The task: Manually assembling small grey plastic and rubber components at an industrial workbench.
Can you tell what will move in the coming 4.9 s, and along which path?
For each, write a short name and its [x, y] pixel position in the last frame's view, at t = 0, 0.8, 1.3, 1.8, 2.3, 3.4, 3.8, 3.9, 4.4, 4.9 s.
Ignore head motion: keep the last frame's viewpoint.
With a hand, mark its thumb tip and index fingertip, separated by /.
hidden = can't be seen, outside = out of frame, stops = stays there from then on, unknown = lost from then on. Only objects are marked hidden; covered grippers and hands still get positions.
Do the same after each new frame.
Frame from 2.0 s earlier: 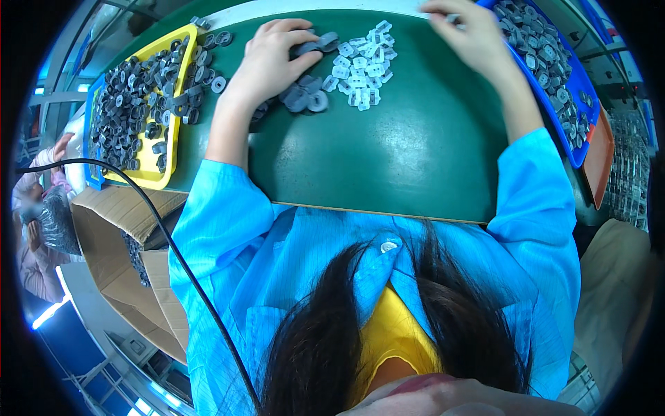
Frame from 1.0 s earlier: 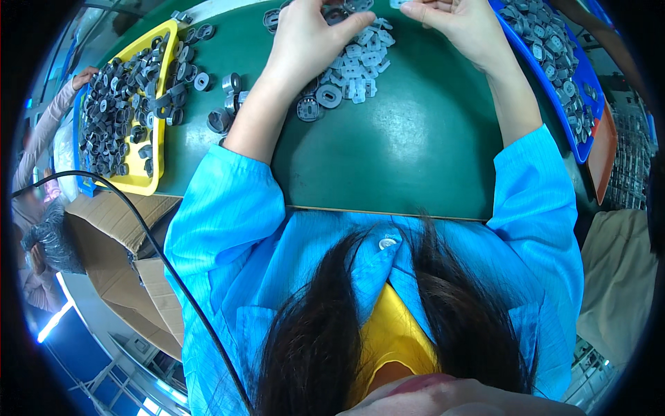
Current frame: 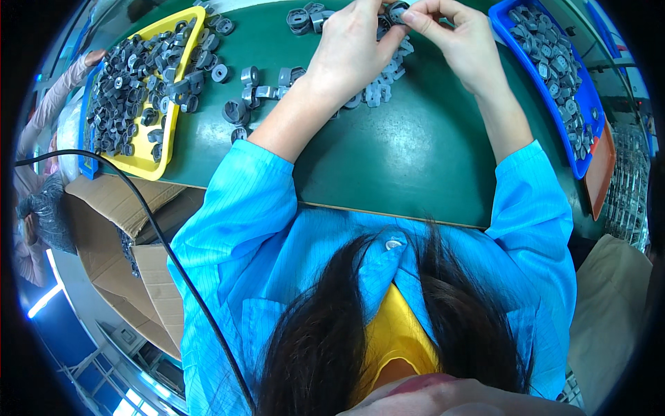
dark grey oval housing: [397, 12] [408, 40] [421, 24] hidden hidden hidden hidden hidden hidden hidden
dark grey oval housing: hidden hidden hidden hidden [370, 13] [397, 23] [402, 38] [413, 35] [412, 23] hidden
small pale grey insert: [399, 12] [408, 40] hidden hidden hidden hidden hidden hidden hidden hidden
left hand: [400, 28]/[386, 2] [406, 50]/[419, 20] [408, 44]/[415, 7] [356, 11]/outside [374, 29]/outside [401, 37]/[400, 7] [394, 51]/[405, 13] [393, 50]/[412, 9] [396, 40]/[413, 2] [310, 20]/outside
right hand: [402, 19]/[405, 22] [409, 41]/[407, 38] [404, 22]/[403, 10] [561, 43]/[572, 34] [408, 50]/[401, 40] [397, 21]/[390, 18] [398, 32]/[393, 29] [401, 32]/[396, 26] [412, 33]/[403, 15] [539, 40]/[540, 29]

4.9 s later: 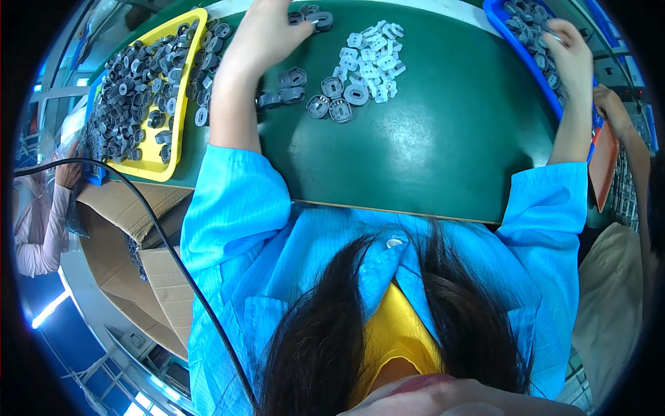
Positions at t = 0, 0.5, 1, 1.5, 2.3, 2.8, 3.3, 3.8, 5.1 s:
dark grey oval housing: hidden hidden [363, 12] [376, 19] [383, 14] [397, 19] [408, 40] [420, 28] hidden
small pale grey insert: hidden hidden [392, 30] [392, 22] [384, 13] [397, 19] [408, 40] hidden hidden
left hand: [313, 19]/outside outside [374, 23]/[360, 5] [383, 29]/[375, 6] [387, 30]/[372, 10] [395, 31]/[389, 7] [398, 56]/[415, 14] [418, 45]/[416, 3] [363, 0]/outside
right hand: [539, 32]/[540, 21] [495, 10]/[495, 1] [401, 31]/[406, 25] [395, 21]/[392, 17] [393, 12]/[400, 8] [377, 28]/[371, 20] [411, 42]/[406, 32] [415, 20]/[391, 4] [399, 23]/[397, 17]

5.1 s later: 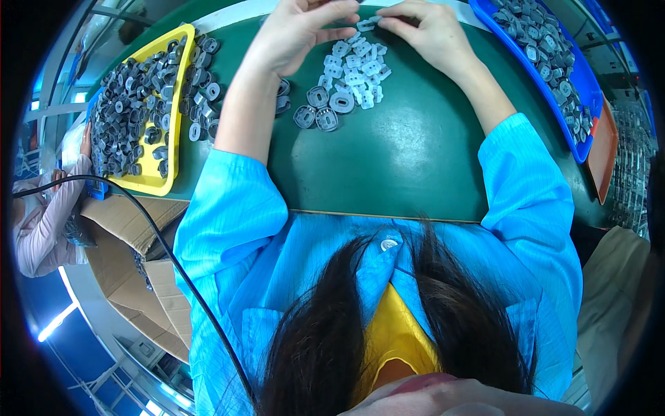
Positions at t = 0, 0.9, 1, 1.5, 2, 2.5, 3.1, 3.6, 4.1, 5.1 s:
dark grey oval housing: hidden [378, 12] [390, 17] [392, 34] [395, 43] [417, 11] hidden hidden hidden hidden
dark grey oval housing: hidden [357, 25] [365, 26] [353, 30] [355, 41] [359, 26] [356, 15] [348, 14] [344, 15] [381, 26]
left hand: [343, 6]/outside [377, 27]/[363, 4] [382, 29]/[370, 3] [378, 41]/[374, 26] [383, 49]/[395, 24] [368, 38]/[374, 9] [363, 30]/[355, 5] [349, 29]/[347, 9] [349, 30]/[343, 10] [382, 38]/[367, 14]
right hand: [383, 24]/[381, 19] [385, 10]/[376, 5] [385, 13]/[374, 9] [398, 15]/[389, 9] [412, 17]/[405, 9] [408, 8]/outside [439, 33]/[444, 30] [382, 63]/[392, 57] [386, 54]/[374, 38] [386, 32]/[390, 36]

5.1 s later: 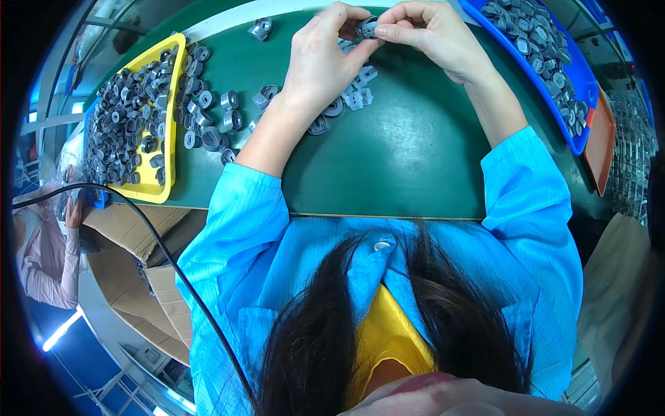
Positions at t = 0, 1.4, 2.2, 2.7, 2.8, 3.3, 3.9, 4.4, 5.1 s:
dark grey oval housing: [368, 28] [395, 37] hidden hidden hidden hidden hidden hidden hidden
dark grey oval housing: hidden hidden [323, 5] [354, 13] [349, 14] [359, 16] [375, 36] [376, 42] [379, 20]
dark grey oval housing: hidden hidden [309, 11] [340, 20] [335, 22] [344, 25] [352, 39] [349, 42] [345, 26]
small pale grey insert: hidden hidden hidden [365, 5] [352, 12] [360, 15] [375, 36] [376, 42] hidden
left hand: [369, 40]/[354, 17] [393, 46]/[392, 17] [336, 16]/[332, 0] [352, 33]/[345, 4] [355, 33]/[348, 2] [362, 31]/[359, 1] [377, 52]/[376, 23] [375, 60]/[381, 29] [372, 38]/[376, 6]
right hand: [373, 34]/[377, 37] [393, 31]/[367, 17] [364, 26]/[354, 21] [372, 4]/[369, 8] [364, 8]/[366, 10] [360, 18]/[362, 13] [375, 33]/[368, 28] [381, 47]/[370, 35] [385, 28]/[384, 15]

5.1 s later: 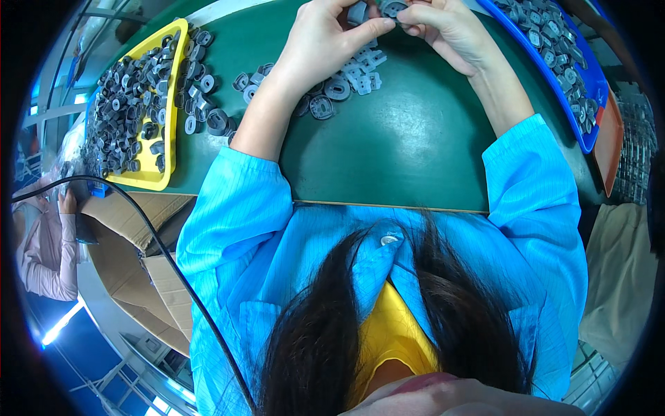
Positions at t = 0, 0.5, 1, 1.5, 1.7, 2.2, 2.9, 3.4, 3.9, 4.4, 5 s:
dark grey oval housing: [357, 12] [339, 19] [347, 7] [372, 11] [369, 18] [390, 25] [402, 32] [402, 31] hidden hidden hidden
dark grey oval housing: [337, 88] [337, 88] [337, 88] [337, 88] [337, 88] [337, 88] [337, 88] [337, 88] [337, 88] [354, 79] [360, 2]
small pale grey insert: hidden hidden hidden [401, 5] [389, 11] [393, 25] [402, 32] hidden hidden hidden hidden
left hand: [386, 26]/outside [378, 29]/[377, 0] [351, 12]/outside [381, 25]/[376, 1] [383, 34]/[373, 6] [395, 34]/[382, 15] [398, 46]/[406, 13] [393, 51]/[427, 15] [362, 63]/[381, 31] [349, 87]/[363, 63] [361, 15]/outside
right hand: [399, 16]/[398, 4] [435, 26]/[432, 15] [395, 58]/[385, 47] [405, 9]/[401, 11] [396, 14]/[393, 12] [400, 27]/[401, 16] [405, 30]/[397, 28] [404, 41]/[395, 20] [471, 5]/outside [520, 3]/outside [386, 24]/[389, 18]

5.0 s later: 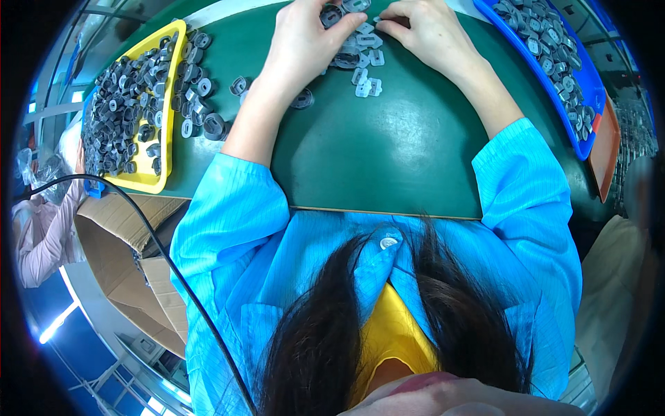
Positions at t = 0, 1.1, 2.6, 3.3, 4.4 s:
dark grey oval housing: [356, 4] [379, 15] hidden hidden hidden
dark grey oval housing: [330, 16] [363, 32] [339, 9] [373, 17] [383, 21]
small pale grey insert: hidden hidden [371, 58] [390, 12] hidden
left hand: [357, 17]/outside [380, 29]/[369, 2] [350, 22]/outside [383, 35]/[375, 9] [386, 34]/outside
right hand: [381, 26]/[385, 20] [380, 10]/[376, 11] [381, 51]/[390, 42] [396, 17]/[393, 7] [383, 14]/[372, 15]

